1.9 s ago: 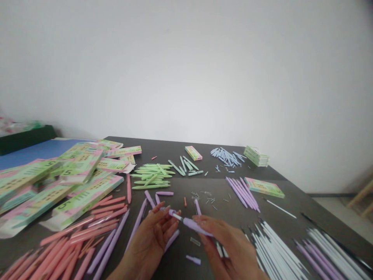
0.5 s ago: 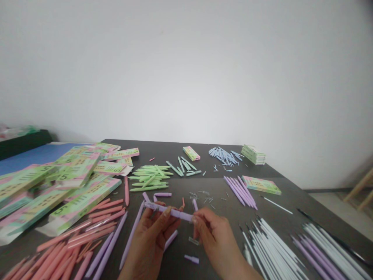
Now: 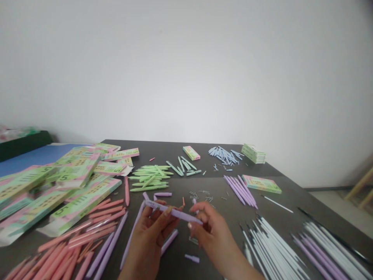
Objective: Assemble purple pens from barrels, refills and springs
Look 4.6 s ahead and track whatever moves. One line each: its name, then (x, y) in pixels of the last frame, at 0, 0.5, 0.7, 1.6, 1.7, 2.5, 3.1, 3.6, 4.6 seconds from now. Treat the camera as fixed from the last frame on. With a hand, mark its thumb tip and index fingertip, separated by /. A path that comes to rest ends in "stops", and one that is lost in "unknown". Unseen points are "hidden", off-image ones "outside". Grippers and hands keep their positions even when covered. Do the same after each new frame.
purple pen barrel: (159, 207) (160, 207) (161, 207) (154, 227) (155, 232) (153, 235) (152, 223) (173, 209) (173, 225)
tapered purple pen tip section: (186, 218) (184, 221) (184, 223) outside outside outside (169, 269) (197, 213) (195, 222)
left hand: (173, 211)/(167, 204) (173, 211)/(167, 204) (174, 211)/(168, 204) (158, 197)/(152, 238) (161, 200)/(149, 236) (158, 207)/(146, 230) (155, 201)/(152, 220) (168, 202)/(172, 201) (184, 229)/(186, 231)
right hand: (189, 219)/(189, 217) (190, 219)/(188, 223) (188, 222)/(191, 238) outside outside outside (167, 268)/(163, 279) (205, 205)/(200, 222) (201, 212)/(203, 231)

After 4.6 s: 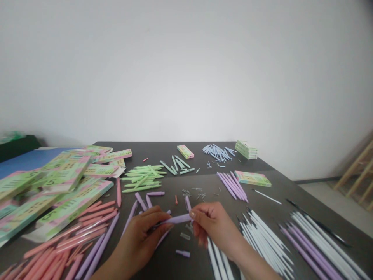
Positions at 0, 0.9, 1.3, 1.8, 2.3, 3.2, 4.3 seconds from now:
purple pen barrel: (161, 223) (159, 221) (155, 221) (157, 218) (162, 219) (164, 220) (164, 214)
tapered purple pen tip section: (183, 219) (186, 213) (182, 217) (183, 213) (188, 213) (189, 209) (201, 203)
left hand: (172, 226)/(175, 228) (171, 224)/(175, 219) (171, 223)/(174, 223) (164, 219)/(168, 214) (170, 219)/(172, 225) (172, 222)/(175, 222) (165, 216)/(168, 217)
right hand: (188, 209)/(191, 227) (194, 205)/(193, 217) (197, 214)/(190, 216) (193, 205)/(194, 227) (189, 220)/(190, 216) (190, 223)/(187, 205) (199, 204)/(198, 191)

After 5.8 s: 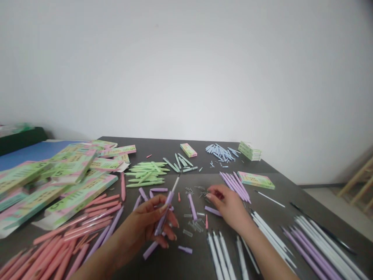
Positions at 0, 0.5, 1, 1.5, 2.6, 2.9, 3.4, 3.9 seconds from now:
purple pen barrel: (164, 212) (175, 232) (169, 236) (169, 232) (167, 239) (167, 234) (176, 234) (169, 225)
white pen refill: (175, 185) (196, 214) (194, 218) (194, 216) (192, 223) (191, 220) (193, 223) (207, 203)
left hand: (170, 206)/(170, 209) (184, 225)/(181, 230) (178, 225)/(177, 234) (176, 219)/(176, 229) (175, 227)/(177, 236) (176, 225)/(177, 232) (182, 237)/(185, 239) (178, 235)/(178, 230)
right hand: (210, 197)/(208, 194) (198, 203)/(197, 210) (197, 206)/(203, 228) (196, 210)/(198, 218) (194, 213)/(200, 231) (194, 214)/(196, 225) (196, 219)/(196, 226) (222, 196)/(219, 197)

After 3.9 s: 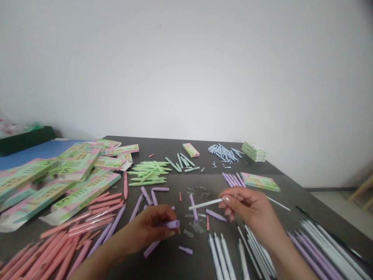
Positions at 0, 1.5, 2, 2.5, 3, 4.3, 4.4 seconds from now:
purple pen barrel: (170, 225) (181, 215) (179, 226) (171, 206) (171, 205) (184, 220) (184, 220)
white pen refill: (207, 204) (170, 266) stops
left hand: (178, 235)/(178, 230) (179, 222)/(180, 210) (183, 228)/(184, 222) (161, 196)/(162, 195) (165, 198)/(164, 201) (175, 211)/(181, 211) (179, 211)/(181, 215)
right hand: (224, 197)/(220, 198) (190, 213)/(186, 213) (182, 219)/(181, 233) (189, 216)/(183, 221) (201, 205)/(195, 208) (199, 196)/(199, 200) (199, 196)/(199, 199)

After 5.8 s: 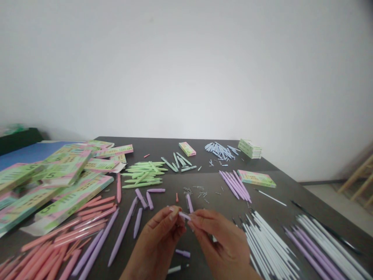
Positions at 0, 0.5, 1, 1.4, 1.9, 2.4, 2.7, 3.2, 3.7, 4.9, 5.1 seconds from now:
small purple pen clicker: (184, 215) (185, 223) (183, 227) (184, 229) (182, 230) (183, 227) (199, 199) (196, 202) (190, 207) hidden hidden
purple pen barrel: (141, 198) (141, 198) (141, 198) (141, 198) (141, 198) (141, 198) (141, 198) (147, 202) (153, 191) (180, 219) (177, 227)
left hand: (177, 215)/(180, 213) (182, 224)/(184, 234) (177, 231)/(183, 237) (175, 233)/(183, 235) (172, 234)/(178, 242) (177, 229)/(179, 226) (133, 194)/(138, 196) (140, 203)/(150, 202) (154, 192)/(157, 190) (179, 218)/(181, 211) (181, 220)/(184, 209)
right hand: (195, 227)/(188, 223) (191, 225)/(185, 224) (188, 227)/(185, 228) (187, 230)/(187, 232) (181, 227)/(183, 235) (183, 224)/(186, 238) (202, 200)/(200, 204) (200, 202)/(197, 207) (197, 210)/(194, 215) (186, 229)/(178, 219) (178, 241)/(173, 226)

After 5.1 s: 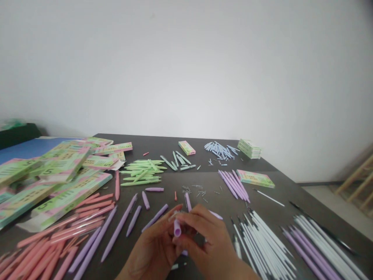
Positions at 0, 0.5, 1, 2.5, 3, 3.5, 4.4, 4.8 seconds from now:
purple pen barrel: (177, 227) (169, 213) (167, 208) (174, 218) (173, 218) (173, 218) (164, 210) (163, 210)
white pen refill: hidden hidden hidden (231, 215) (206, 222) (178, 229) (168, 214) (167, 214)
left hand: (180, 219)/(182, 208) (170, 213)/(168, 196) (163, 209)/(166, 202) (178, 216)/(174, 207) (176, 216)/(173, 207) (175, 216)/(171, 208) (165, 211)/(165, 201) (163, 211)/(164, 201)
right hand: (176, 240)/(172, 225) (230, 193)/(223, 192) (234, 191)/(228, 189) (235, 198)/(232, 198) unknown

